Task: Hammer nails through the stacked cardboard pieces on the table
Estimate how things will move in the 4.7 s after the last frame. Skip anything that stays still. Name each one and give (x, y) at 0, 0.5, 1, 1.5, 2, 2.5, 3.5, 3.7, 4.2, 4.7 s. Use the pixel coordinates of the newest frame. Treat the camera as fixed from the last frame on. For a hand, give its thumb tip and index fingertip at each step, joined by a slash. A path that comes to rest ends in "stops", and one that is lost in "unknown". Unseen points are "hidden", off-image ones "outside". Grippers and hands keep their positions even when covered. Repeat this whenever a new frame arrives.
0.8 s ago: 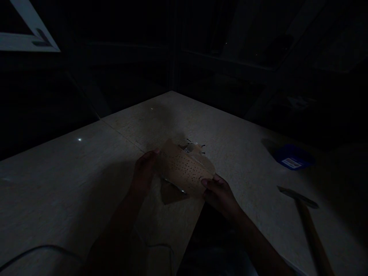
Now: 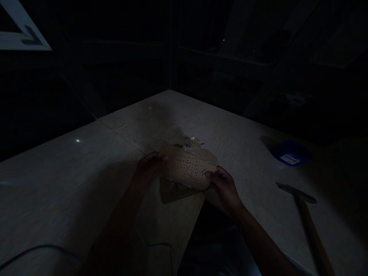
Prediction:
perforated cardboard piece: (187, 167) (187, 168) (185, 174) (185, 176) (186, 190) (196, 206) (241, 226) (220, 211) (163, 155) (154, 162)
small plain cardboard piece: hidden hidden hidden hidden hidden hidden (178, 165) (180, 157) (197, 146) (163, 155)
left hand: (169, 156)/(165, 157) (172, 159)/(166, 158) (167, 153)/(166, 155) (168, 157)/(169, 157) (174, 161)/(175, 162) (185, 167)/(185, 167) (230, 248)/(230, 232) (215, 220)/(215, 212) (154, 154)/(155, 151) (148, 149)/(160, 147)
right hand: (207, 172)/(208, 173) (207, 174)/(208, 174) (197, 194)/(197, 191) (195, 203)/(193, 208) (194, 168)/(188, 160) (196, 174)/(196, 159) (180, 170)/(183, 156) (181, 164)/(182, 154) (197, 143)/(196, 148) (172, 163)/(166, 159)

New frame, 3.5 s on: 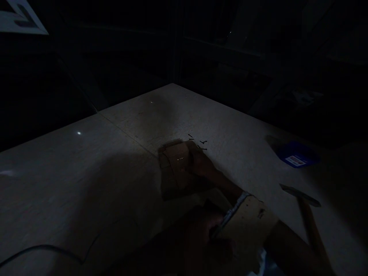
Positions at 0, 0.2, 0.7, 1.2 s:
perforated cardboard piece: (246, 230) (224, 214) (165, 153) (156, 159)
small plain cardboard piece: (180, 163) (183, 155) (203, 145) (168, 154)
left hand: (235, 253)/(234, 236) (220, 223)/(219, 214) (156, 151)/(157, 148) (150, 146)/(162, 144)
right hand: (182, 168)/(185, 154) (183, 162)/(184, 152) (201, 142)/(199, 146) (175, 161)/(169, 157)

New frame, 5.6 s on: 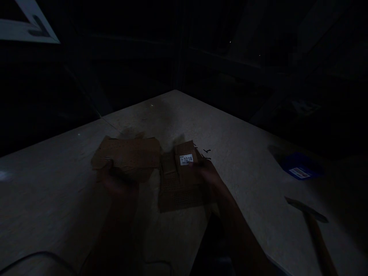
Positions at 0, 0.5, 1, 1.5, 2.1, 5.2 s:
small cardboard piece with white label: (187, 162) (219, 165) (185, 170) (183, 167) (182, 163) hidden
long plain cardboard piece: (128, 154) (133, 155) (179, 175) (186, 178) (191, 202) (161, 179)
left hand: (111, 158)/(116, 145) (121, 158)/(126, 148) (171, 165)/(176, 164) (179, 166)/(178, 167) (182, 174)/(181, 172) (146, 160)/(143, 156)
right hand: (189, 163)/(192, 164) (224, 175)/(223, 165) (191, 192)/(184, 178) (180, 195)/(176, 176) (190, 184)/(186, 176) (231, 144)/(232, 146)

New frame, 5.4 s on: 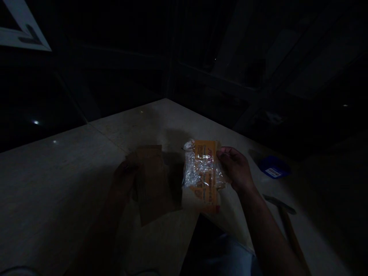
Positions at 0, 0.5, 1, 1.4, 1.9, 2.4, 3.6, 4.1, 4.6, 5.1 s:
long plain cardboard piece: (154, 185) (174, 193) hidden hidden hidden hidden hidden hidden hidden hidden
cardboard piece with orange tape: (201, 176) (203, 178) (175, 200) (173, 198) (176, 199) (174, 199) (174, 198) (183, 206) (232, 220) (253, 220)
left hand: (142, 167)/(139, 162) (164, 172)/(162, 168) (159, 175)/(160, 169) (150, 167)/(153, 171) (172, 190)/(173, 178) (171, 191)/(172, 176) (164, 175)/(159, 165) (174, 188)/(169, 172) unknown
right hand: (217, 151)/(218, 152) (218, 158)/(219, 158) (164, 168)/(163, 176) (173, 186)/(170, 178) (176, 189)/(173, 181) (174, 182)/(172, 173) (190, 178)/(193, 167) (202, 194)/(204, 181) (241, 209)/(242, 193) (260, 213)/(257, 201)

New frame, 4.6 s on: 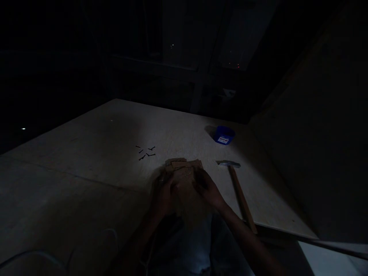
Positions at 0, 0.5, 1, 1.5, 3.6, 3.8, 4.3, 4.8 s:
cardboard piece with orange tape: (187, 195) (209, 186) (213, 186) stops
wooden-handled hammer: (239, 191) (239, 191) (239, 191) (239, 191) (239, 191) (240, 187) (237, 180) (175, 190)
right hand: (195, 182)/(197, 168) (211, 179)/(210, 170) (213, 180)/(213, 169) (215, 178)/(217, 167) (234, 176)/(233, 166) (237, 185)/(235, 178) (234, 180)/(230, 174) (158, 183)/(159, 181)

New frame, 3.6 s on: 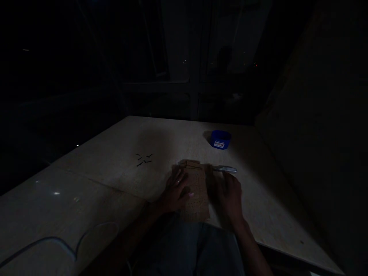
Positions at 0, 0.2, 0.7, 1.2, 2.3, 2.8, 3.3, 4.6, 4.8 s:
wooden-handled hammer: (230, 193) (232, 195) (220, 186) (148, 192) (220, 181) (212, 185) stops
left hand: (190, 194)/(189, 175) (176, 182)/(175, 171) (141, 188)/(141, 181) unknown
right hand: (219, 182)/(221, 171) (228, 192)/(228, 185) (216, 186)/(216, 180) (135, 185)/(139, 184) (215, 170)/(210, 167) (207, 176)/(202, 172) stops

